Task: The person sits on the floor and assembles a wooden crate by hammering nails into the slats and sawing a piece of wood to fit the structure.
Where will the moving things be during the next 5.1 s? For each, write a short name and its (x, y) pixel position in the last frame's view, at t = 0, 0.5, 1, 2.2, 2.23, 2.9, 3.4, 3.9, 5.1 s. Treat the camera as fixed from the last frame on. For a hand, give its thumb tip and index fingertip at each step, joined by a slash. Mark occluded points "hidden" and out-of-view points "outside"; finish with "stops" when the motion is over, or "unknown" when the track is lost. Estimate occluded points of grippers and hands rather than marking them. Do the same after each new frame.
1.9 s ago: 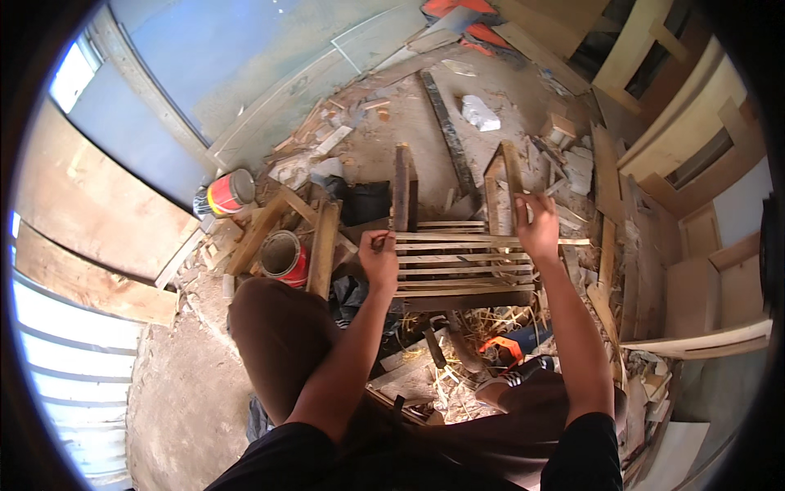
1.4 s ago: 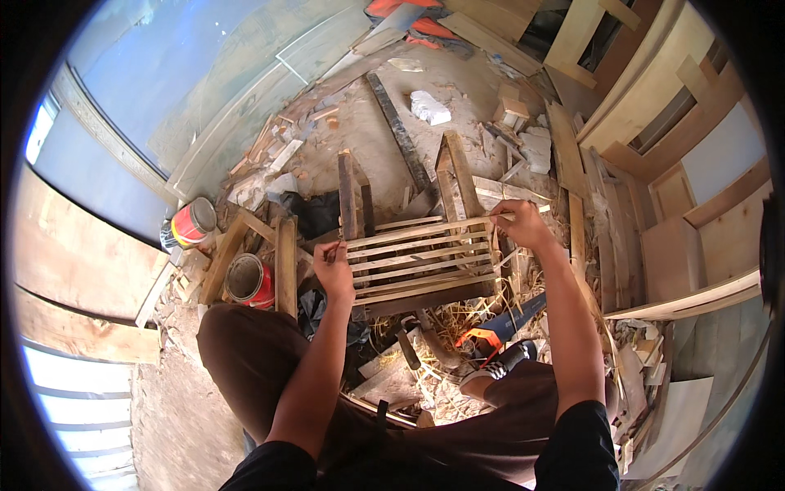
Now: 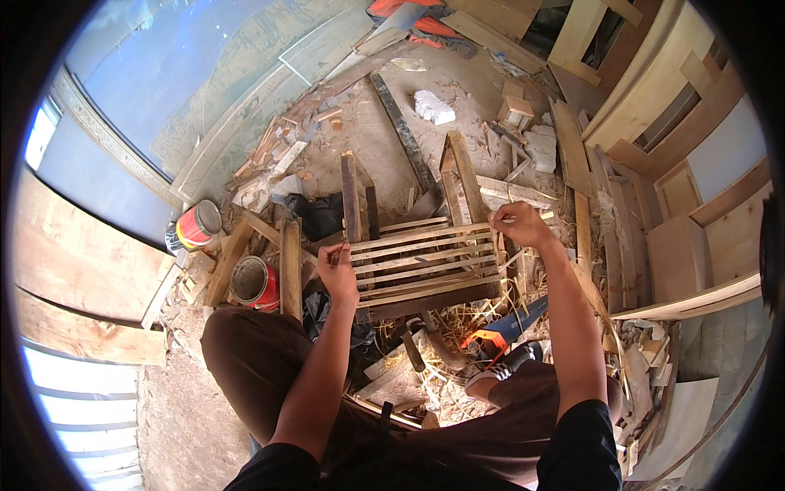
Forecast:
long thin bamboo slat: (451, 232) (451, 231) (452, 231) (451, 231) (451, 231) (456, 230) (453, 255) (469, 262) (458, 265)
left hand: (344, 244)/(343, 247) (338, 244)/(340, 248) (340, 245)/(344, 247) (346, 244)/(345, 245) (346, 244)/(345, 245) (336, 236)/(332, 236) (481, 255)/(473, 246) (493, 265)/(480, 259) (487, 265)/(479, 265)
right hand: (493, 224)/(496, 223) (492, 224)/(496, 221) (498, 223)/(501, 222) (492, 225)/(499, 224) (491, 225)/(498, 224) (495, 222)/(502, 223) (499, 258)/(507, 255) (506, 267)/(513, 265) (487, 352)/(492, 346)

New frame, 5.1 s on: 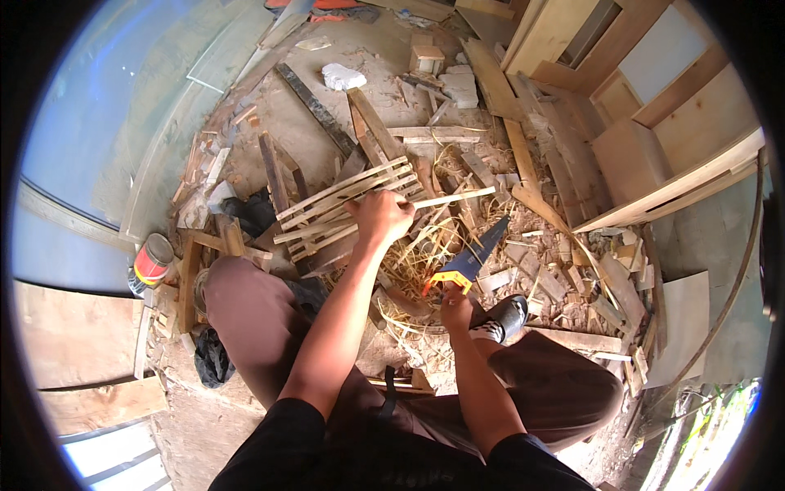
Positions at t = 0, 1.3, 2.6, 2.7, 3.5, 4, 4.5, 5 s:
hand saw with orange handle: (466, 263) (578, 231) (442, 274) (443, 268) (445, 266) (506, 233) (507, 220) (451, 252)
right hand: (449, 294)/(453, 288) (563, 284)/(557, 264) (448, 332)/(451, 327) (450, 329)/(453, 324) (453, 330)/(453, 323) (591, 307)/(515, 286) (500, 276)/(508, 271) (454, 312)/(458, 316)

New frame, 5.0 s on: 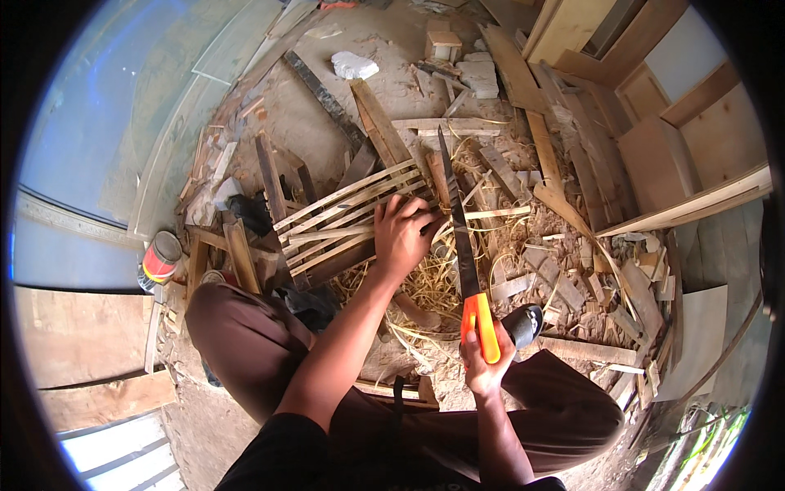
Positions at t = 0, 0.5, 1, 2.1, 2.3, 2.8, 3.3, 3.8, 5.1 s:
hand saw with orange handle: (467, 268) (463, 284) (466, 282) (465, 292) (463, 272) (465, 292) (478, 278) (463, 273) (467, 269)
right hand: (467, 333)/(471, 336) (461, 346)/(470, 350) (467, 345)/(474, 347) (468, 351)/(472, 355) (467, 336)/(471, 342) (467, 353)/(471, 356) (479, 345)/(480, 345) (463, 336)/(467, 334) (472, 337)/(476, 337)

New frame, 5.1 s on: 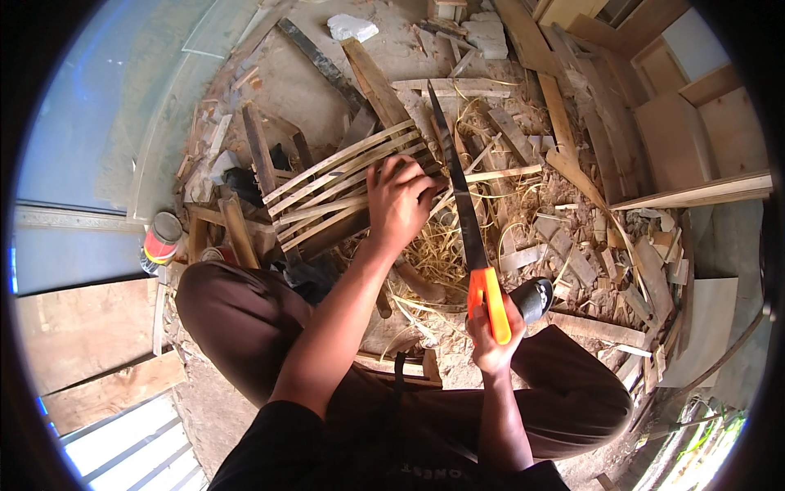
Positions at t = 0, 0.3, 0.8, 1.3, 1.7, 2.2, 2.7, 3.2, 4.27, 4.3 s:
hand saw with orange handle: (472, 242) (468, 238) (471, 257) (469, 242) (473, 261) (463, 238) (465, 230) (469, 274) (461, 197) (461, 197)
right hand: (477, 316)/(481, 317) (475, 312)/(478, 310) (474, 324)/(478, 325) (478, 316)/(479, 319) (477, 331)/(479, 327) (492, 326)/(469, 309) (488, 312)/(471, 312) (487, 353)/(472, 354) (488, 265)/(473, 274) (488, 266)/(472, 273)

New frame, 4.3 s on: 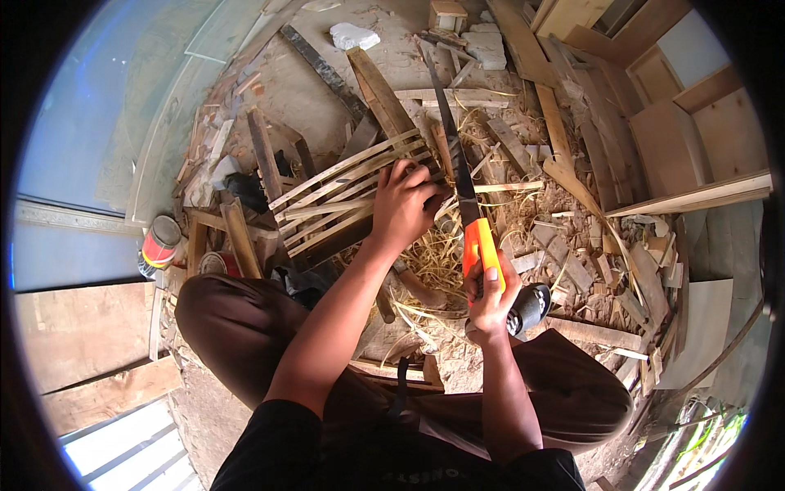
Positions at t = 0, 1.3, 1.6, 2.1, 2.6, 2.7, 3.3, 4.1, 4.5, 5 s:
long thin bamboo slat: (413, 196) (413, 193) (415, 196) (416, 193) (416, 193) (416, 191) (416, 190) (417, 180) (418, 189) (417, 190)
hand saw with orange handle: (466, 199) (472, 262) (472, 241) (474, 252) (473, 261) (473, 260) (475, 258) (480, 245) (475, 242) (469, 239)
left hand: (441, 198)/(445, 191) (437, 193)/(437, 188) (435, 197)/(438, 191) (432, 193)/(435, 189) (431, 192)/(433, 189) (432, 191)/(433, 187) (432, 188)/(440, 180) (421, 187)/(429, 178) (434, 190)/(446, 182) (436, 192)/(443, 187)
right hand: (493, 264)/(476, 272) (489, 343)/(478, 344) (496, 315)/(483, 324) (493, 328)/(479, 333) (497, 341)/(477, 332) (496, 346)/(477, 340) (500, 334)/(484, 339) (501, 336)/(482, 330) (490, 327)/(475, 322) (482, 320)/(471, 319)

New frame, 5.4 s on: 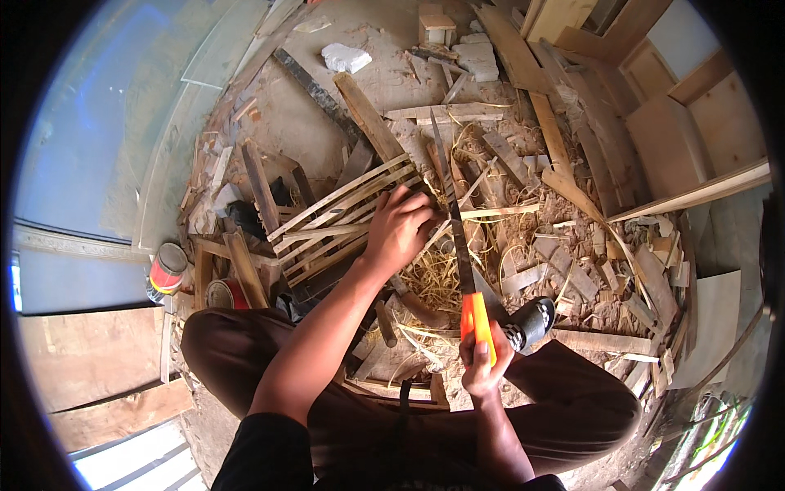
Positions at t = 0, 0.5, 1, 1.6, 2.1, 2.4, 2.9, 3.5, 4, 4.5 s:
hand saw with orange handle: (464, 264) (466, 290) (466, 257) (466, 292) (465, 262) (466, 261) (464, 298) (464, 268) (463, 284) (467, 333)
right hand: (483, 346)/(472, 347) (482, 367)/(472, 368) (488, 341)/(474, 346) (483, 371)/(472, 369) (478, 350)/(471, 353) (478, 351)/(472, 356) (476, 376)/(468, 374) (477, 362)/(465, 361) (478, 370)/(467, 368) (477, 404)/(465, 400)

